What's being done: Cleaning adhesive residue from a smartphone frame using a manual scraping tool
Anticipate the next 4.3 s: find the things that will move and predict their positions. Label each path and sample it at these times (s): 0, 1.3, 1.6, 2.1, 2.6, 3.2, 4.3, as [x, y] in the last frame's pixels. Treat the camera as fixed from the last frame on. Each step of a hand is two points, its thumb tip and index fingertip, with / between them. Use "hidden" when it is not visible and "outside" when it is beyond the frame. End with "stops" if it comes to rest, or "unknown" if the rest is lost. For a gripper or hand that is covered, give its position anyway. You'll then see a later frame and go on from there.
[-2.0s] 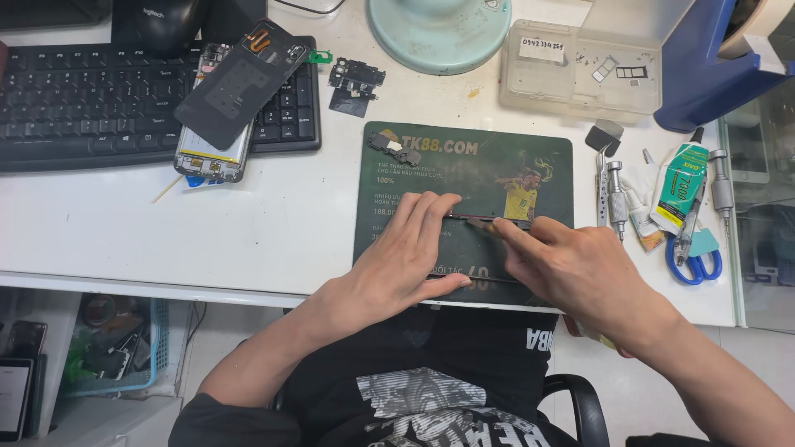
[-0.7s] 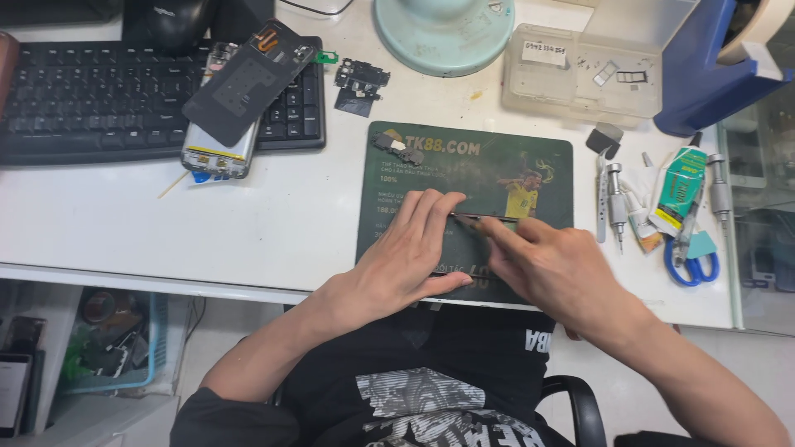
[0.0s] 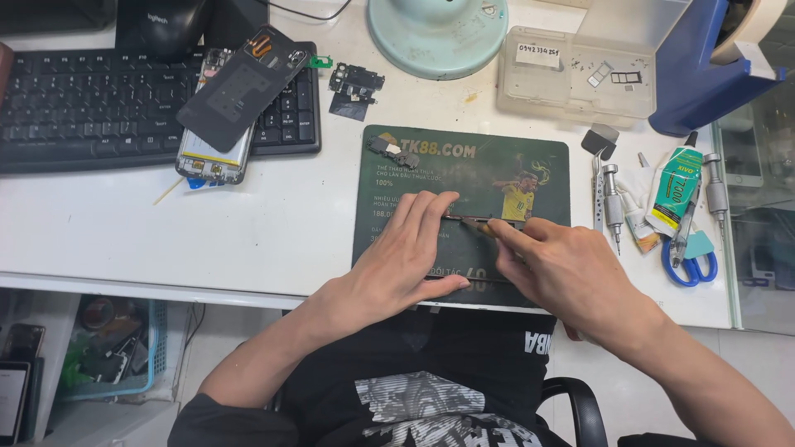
black smartphone frame with red edges: [476, 250] [475, 247] [474, 248] [475, 246] [475, 249] [475, 250] [333, 210]
wooden-handled scraping knife: [492, 231] [479, 230] [515, 234] [490, 209] [487, 207] [532, 181] [505, 266]
left hand: [460, 279]/[459, 192] [465, 278]/[460, 190] [469, 283]/[471, 202] [469, 281]/[445, 174] [469, 283]/[445, 177] [470, 284]/[454, 182] [351, 258]/[265, 156]
right hand: [504, 240]/[496, 228] [497, 237]/[480, 225] [532, 251]/[516, 226] [463, 224]/[479, 213] [469, 216]/[474, 215] [517, 191]/[502, 197] [498, 272]/[502, 227]

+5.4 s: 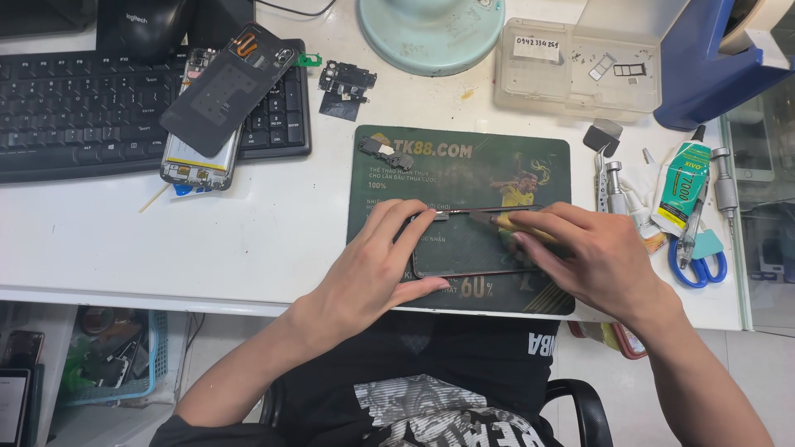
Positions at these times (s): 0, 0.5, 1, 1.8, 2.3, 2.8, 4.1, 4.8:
wooden-handled scraping knife: [517, 226] [512, 223] [524, 229] [514, 225] [508, 225] [499, 225] [491, 222] [499, 224]
right hand: [517, 238]/[514, 220] [520, 234]/[516, 218] [530, 240]/[526, 225] [523, 237]/[515, 222] [520, 236]/[512, 223] [508, 236]/[501, 225] [505, 233]/[489, 227] [506, 236]/[499, 228]

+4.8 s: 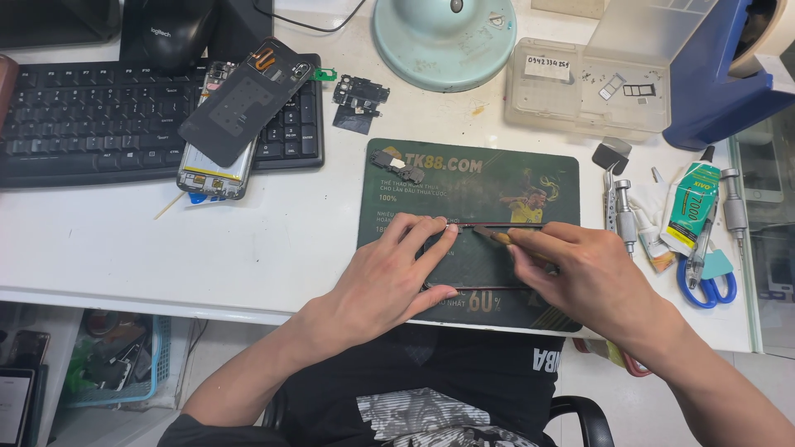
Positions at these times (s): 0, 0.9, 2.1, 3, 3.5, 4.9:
wooden-handled scraping knife: [508, 238] [500, 238] [495, 238] [497, 237] [491, 237] [498, 240]
right hand: [515, 251]/[508, 242] [509, 247]/[496, 240] [505, 248]/[491, 243] [509, 250]/[495, 241] stops

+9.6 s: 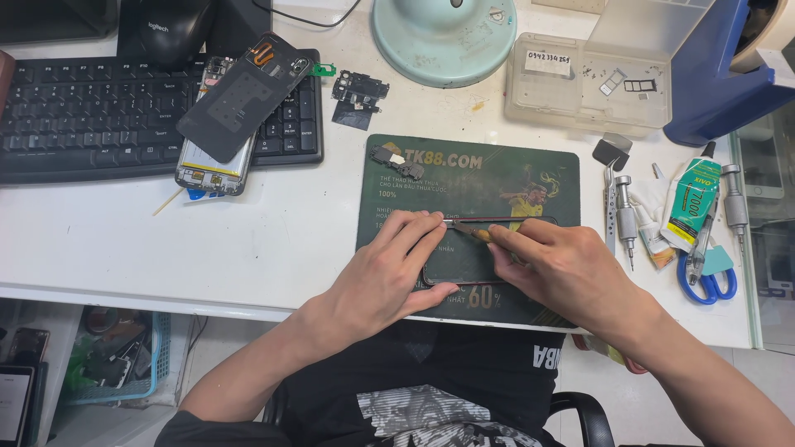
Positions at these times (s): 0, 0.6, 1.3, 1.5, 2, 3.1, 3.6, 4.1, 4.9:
wooden-handled scraping knife: [487, 236] [485, 233] [491, 235] [488, 232] [483, 231] [490, 233] [532, 231] [549, 229] [534, 226]
right hand: [503, 243]/[490, 237] [502, 241]/[489, 235] [505, 244]/[494, 237] [501, 241]/[489, 235] [499, 240]/[486, 232] [502, 246]/[493, 236] [538, 244]/[536, 237] [554, 240]/[555, 237] [544, 239]/[541, 239]

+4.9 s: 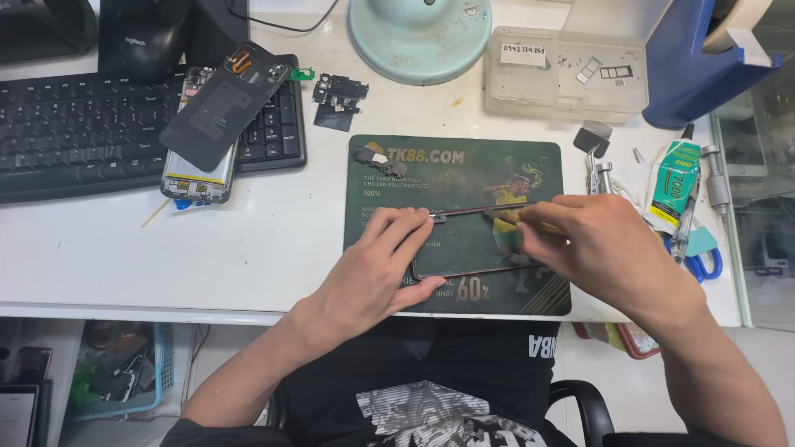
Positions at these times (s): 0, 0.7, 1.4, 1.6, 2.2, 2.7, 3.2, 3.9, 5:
wooden-handled scraping knife: [518, 217] [509, 219] [495, 221] [479, 222] [455, 204] [449, 233] [448, 215] [483, 188] [521, 180]
left hand: [444, 280]/[430, 223] [445, 280]/[430, 224] [446, 280]/[430, 224] [444, 280]/[430, 223] [441, 280]/[423, 237] [440, 279]/[420, 241] [438, 279]/[418, 206] [440, 280]/[418, 197] [440, 280]/[439, 215]
right hand: [529, 229]/[526, 230] [525, 222]/[525, 229] [506, 229]/[510, 224] [490, 233]/[487, 224] [445, 216]/[442, 206] [446, 213]/[450, 210] [455, 215]/[453, 207] [458, 193]/[461, 199] [485, 191]/[485, 198]

